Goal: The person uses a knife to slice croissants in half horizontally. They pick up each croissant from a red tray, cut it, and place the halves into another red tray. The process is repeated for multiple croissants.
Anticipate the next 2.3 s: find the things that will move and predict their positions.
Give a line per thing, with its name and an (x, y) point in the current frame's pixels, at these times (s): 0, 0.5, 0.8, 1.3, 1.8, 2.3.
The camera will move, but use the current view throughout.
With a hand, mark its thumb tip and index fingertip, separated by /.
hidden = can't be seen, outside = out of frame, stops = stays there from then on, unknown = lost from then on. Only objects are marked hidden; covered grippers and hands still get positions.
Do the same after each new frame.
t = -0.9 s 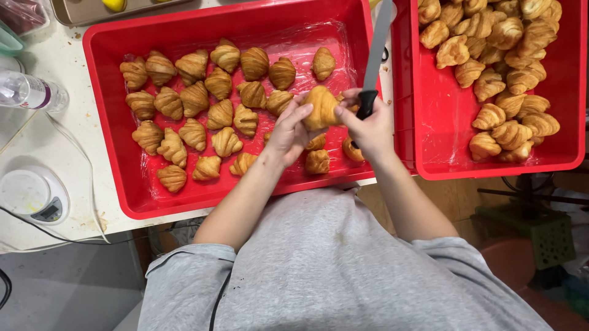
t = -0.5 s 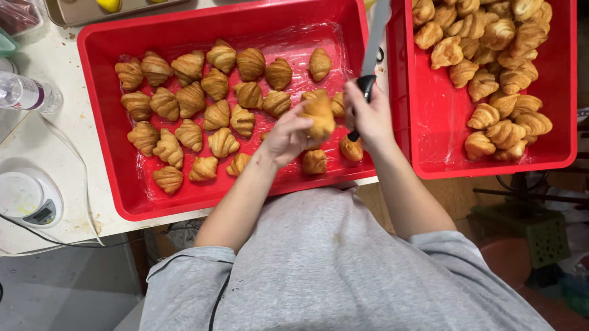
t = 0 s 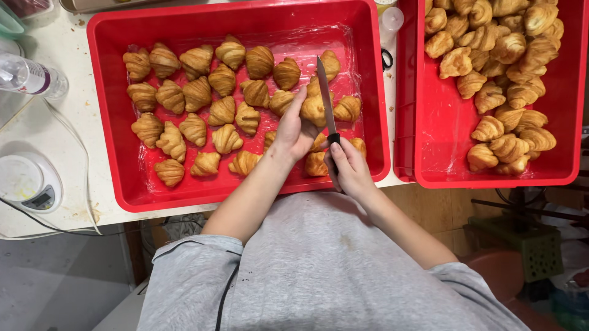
black-handled serrated knife: (329, 118) (325, 119) (320, 123) (309, 120) (301, 106) (301, 121)
golden mini croissant: (315, 107) (314, 109) (309, 112) (297, 107) (295, 105) (289, 100)
left hand: (300, 88)/(318, 88) (292, 85)/(317, 94) (289, 86)/(310, 96) (273, 83)/(295, 81) (273, 82)/(294, 79) (269, 77)/(286, 75)
right hand: (336, 144)/(323, 150) (328, 146)/(321, 149) (324, 151)/(320, 153) (314, 144)/(310, 143) (307, 138)/(308, 137) (305, 145)/(307, 144)

